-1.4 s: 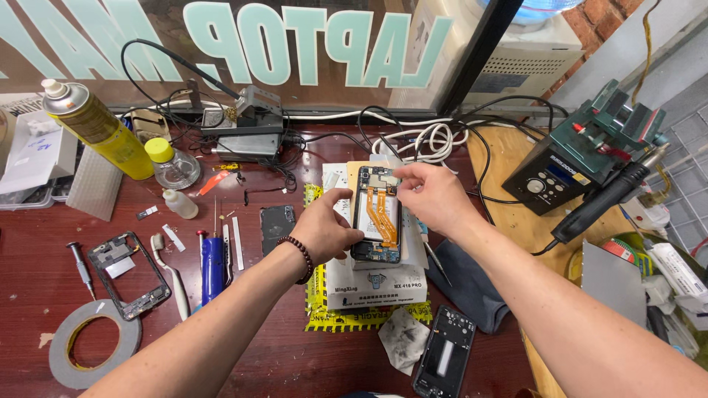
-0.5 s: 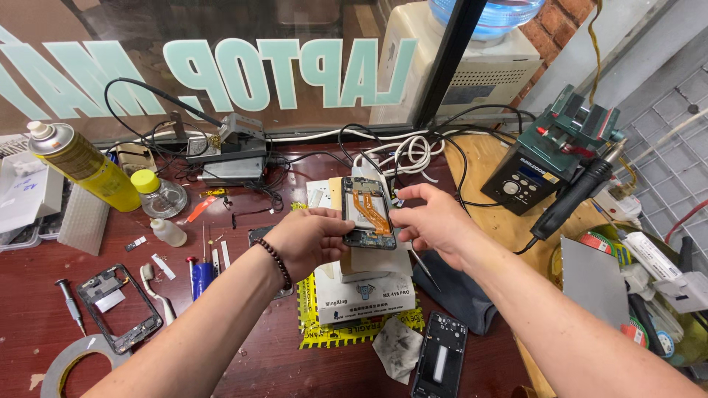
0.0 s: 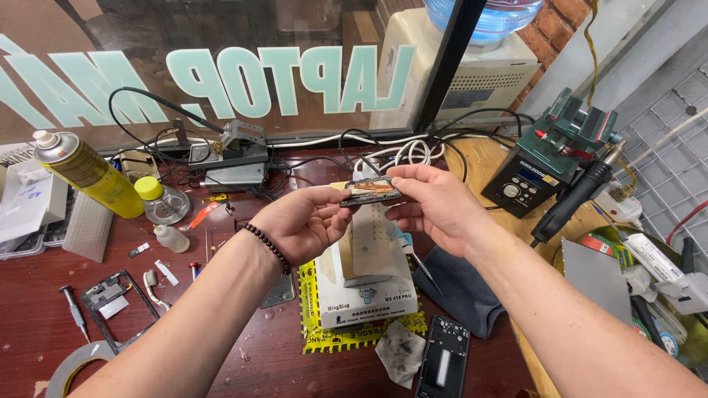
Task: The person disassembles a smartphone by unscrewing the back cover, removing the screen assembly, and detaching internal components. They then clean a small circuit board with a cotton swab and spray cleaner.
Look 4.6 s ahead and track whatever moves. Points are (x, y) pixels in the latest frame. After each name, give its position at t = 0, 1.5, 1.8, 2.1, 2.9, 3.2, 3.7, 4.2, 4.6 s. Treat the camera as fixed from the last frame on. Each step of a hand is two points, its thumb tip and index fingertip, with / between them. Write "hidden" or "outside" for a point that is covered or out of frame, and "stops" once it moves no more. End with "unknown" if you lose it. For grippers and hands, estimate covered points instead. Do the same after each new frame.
opened smartphone with orange flex cables: (371, 192) (173, 231) (51, 255) outside outside outside outside (83, 192) (85, 200)
white toothbrush: (158, 298) (158, 298) (158, 298) (163, 295) (1, 133) (7, 135) outside (4, 135) outside
left hand: (341, 193)/(348, 195) (191, 227)/(199, 215) (71, 251)/(86, 240) outside outside outside outside/(2, 188) (67, 185)/(85, 180) (73, 184)/(84, 185)
right hand: (398, 181)/(389, 177) (280, 207)/(274, 205) (195, 279)/(192, 267) (191, 279)/(190, 267) (91, 139)/(79, 116) (95, 141)/(84, 124) (54, 172)/(1, 122) (151, 169)/(112, 122) (124, 180)/(68, 138)

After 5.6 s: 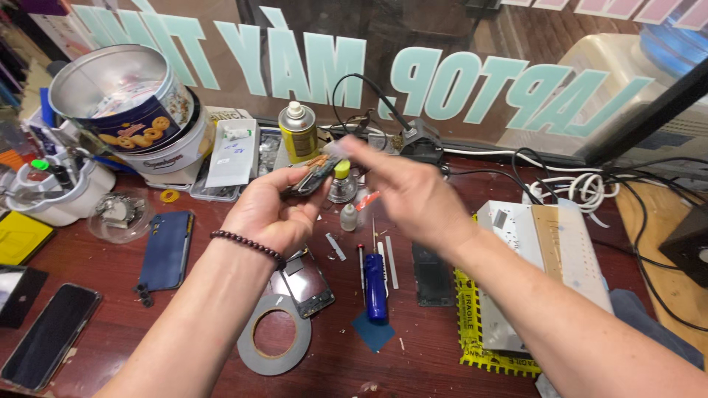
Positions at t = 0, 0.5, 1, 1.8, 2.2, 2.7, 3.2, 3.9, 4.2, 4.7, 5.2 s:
opened smartphone with orange flex cables: (312, 177) (245, 162) (229, 170) (307, 198) (298, 194) (279, 207) (267, 212) (290, 217) (329, 234) (358, 242) (349, 241)
white toothbrush: (341, 154) (301, 163) (360, 131) (337, 138) (333, 136) (330, 104) (292, 113) (293, 109) (350, 187) (392, 210) (380, 213)
left hand: (299, 167)/(307, 167) (276, 165)/(282, 154) (255, 171)/(260, 164) (291, 211)/(288, 213) (302, 194)/(310, 181) (274, 189)/(278, 182) (263, 189)/(269, 177) (292, 198)/(297, 190) (330, 221)/(336, 210) (362, 235)/(367, 222) (351, 237)/(355, 226)
right hand: (382, 167)/(347, 126) (358, 195)/(320, 152) (370, 155)/(358, 116) (330, 175)/(328, 167) (318, 185)/(313, 173) (335, 113)/(330, 118) (323, 127)/(296, 104) (308, 119)/(290, 98) (372, 213)/(352, 173) (402, 233)/(383, 189) (404, 231)/(380, 199)

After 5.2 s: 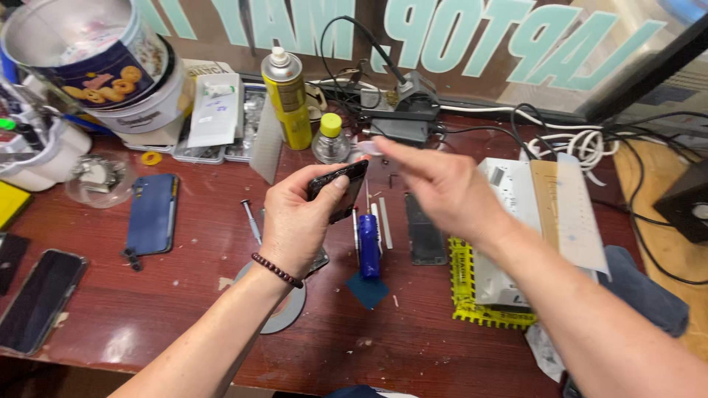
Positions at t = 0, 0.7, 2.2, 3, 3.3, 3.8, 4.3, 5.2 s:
opened smartphone with orange flex cables: (342, 189) (342, 180) (194, 205) (271, 214) (276, 208) (338, 208) (441, 155) (432, 188)
white toothbrush: (374, 149) (357, 141) (404, 255) (409, 269) stops
metal tweezers: (385, 222) (385, 222) (385, 222) (385, 222) (389, 215) (387, 151) (546, 163) (507, 179)
left hand: (343, 184)/(348, 174) (345, 170)/(349, 159) (170, 171)/(176, 168) (255, 188)/(266, 183) (270, 187)/(276, 180) (351, 179)/(352, 160) (405, 184)/(405, 210) (419, 155)/(455, 162)
right hand: (399, 175)/(374, 141) (402, 172)/(371, 134) (403, 232)/(409, 233) (386, 238)/(369, 229) (387, 234)/(378, 227) (367, 178)/(360, 170) (502, 160)/(504, 167) (510, 189)/(486, 175)

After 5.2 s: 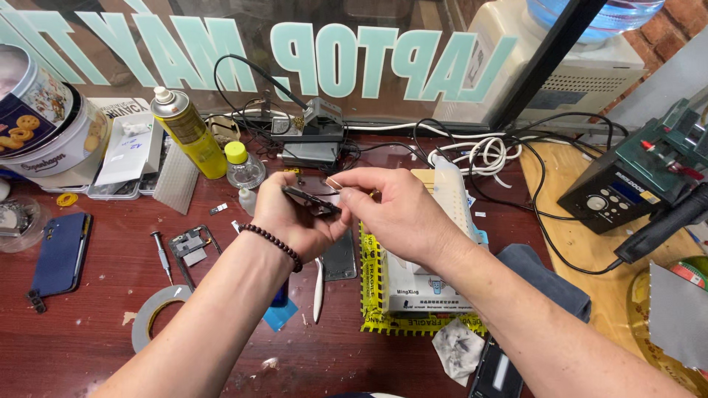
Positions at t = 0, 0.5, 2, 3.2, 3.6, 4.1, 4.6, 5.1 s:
opened smartphone with orange flex cables: (311, 202) (313, 207) (315, 219) (319, 221) stops
metal tweezers: (338, 186) (314, 196) (303, 212) (314, 217) (322, 222) (324, 212) (320, 221) (316, 219)
left hand: (294, 172)/(330, 176) (303, 181)/(334, 194) (308, 197)/(335, 211) (310, 199)/(341, 216) (315, 198)/(341, 208) stops
right hand: (345, 195)/(330, 185) (334, 211)/(320, 203) (328, 222)/(320, 218) (336, 229)/(329, 223) (341, 232)/(339, 227) (340, 217)/(332, 217) (336, 229)/(334, 223) (332, 224)/(330, 223)

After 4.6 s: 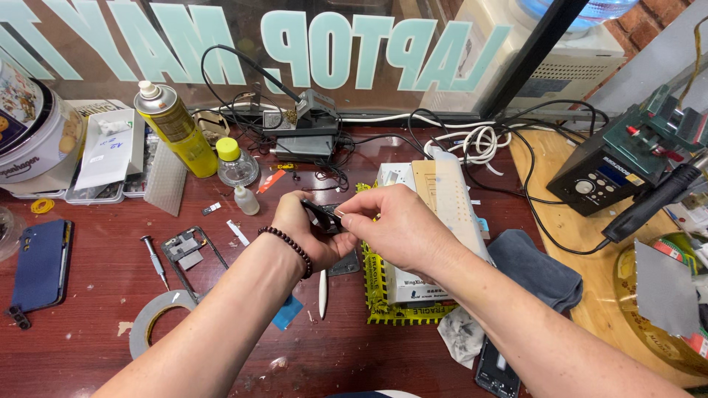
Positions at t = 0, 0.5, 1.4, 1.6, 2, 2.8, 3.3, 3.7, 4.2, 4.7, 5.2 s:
opened smartphone with orange flex cables: (322, 217) (324, 216) (313, 148) (310, 151) (314, 152) (410, 173) (431, 200) (427, 204) (434, 205) (432, 202) (434, 207)
metal tweezers: (342, 213) (339, 212) (363, 178) (361, 178) (366, 179) (465, 208) (490, 211) (478, 216) (482, 221) (486, 223) (488, 224)
left hand: (312, 194)/(341, 206) (313, 192)/(341, 202) (270, 125)/(324, 126) (270, 127)/(326, 128) (276, 131)/(329, 132) (410, 191)/(422, 176) (425, 218)/(413, 200) (413, 228)/(397, 202) (421, 229)/(411, 221) (442, 236)/(446, 227) (432, 228)/(430, 220)
right hand: (344, 222)/(340, 215) (340, 216)/(336, 215) (342, 213)/(344, 187) (342, 207)/(343, 187) (348, 203)/(349, 189) (442, 215)/(436, 207) (482, 220)/(471, 219) (467, 230)/(457, 220) (470, 234)/(461, 225) (474, 236)/(465, 226) (476, 230)/(474, 228)

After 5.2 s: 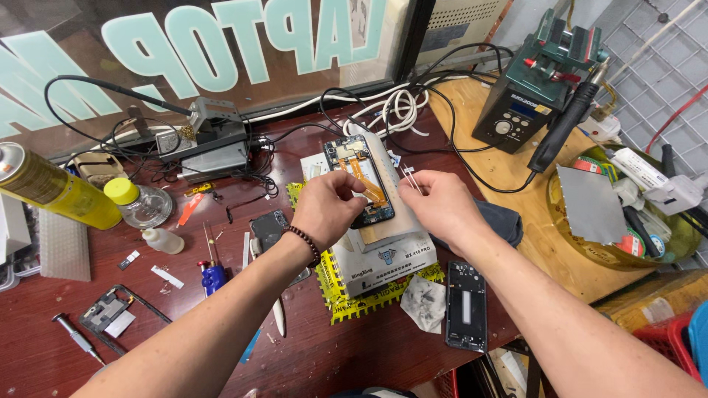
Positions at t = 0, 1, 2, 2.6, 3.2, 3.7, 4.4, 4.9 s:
opened smartphone with orange flex cables: (358, 180) (359, 180) (361, 179) (358, 177) (357, 177) (362, 176) (351, 169) (343, 166)
metal tweezers: (412, 182) (395, 197) (404, 195) (384, 195) (374, 195) (386, 189) (372, 188) (355, 192)
left hand: (362, 202)/(359, 194) (357, 215)/(359, 205) (365, 224)/(359, 206) (364, 225)/(360, 204) (366, 226)/(361, 205) (371, 223)/(366, 203) (365, 211)/(351, 190) (355, 214)/(342, 187)
right hand: (402, 191)/(401, 190) (393, 203)/(387, 195) (397, 205)/(398, 199) (390, 204)/(397, 201) (388, 205)/(396, 197) (397, 200)/(405, 195) (381, 192)/(376, 185) (373, 191)/(371, 189)

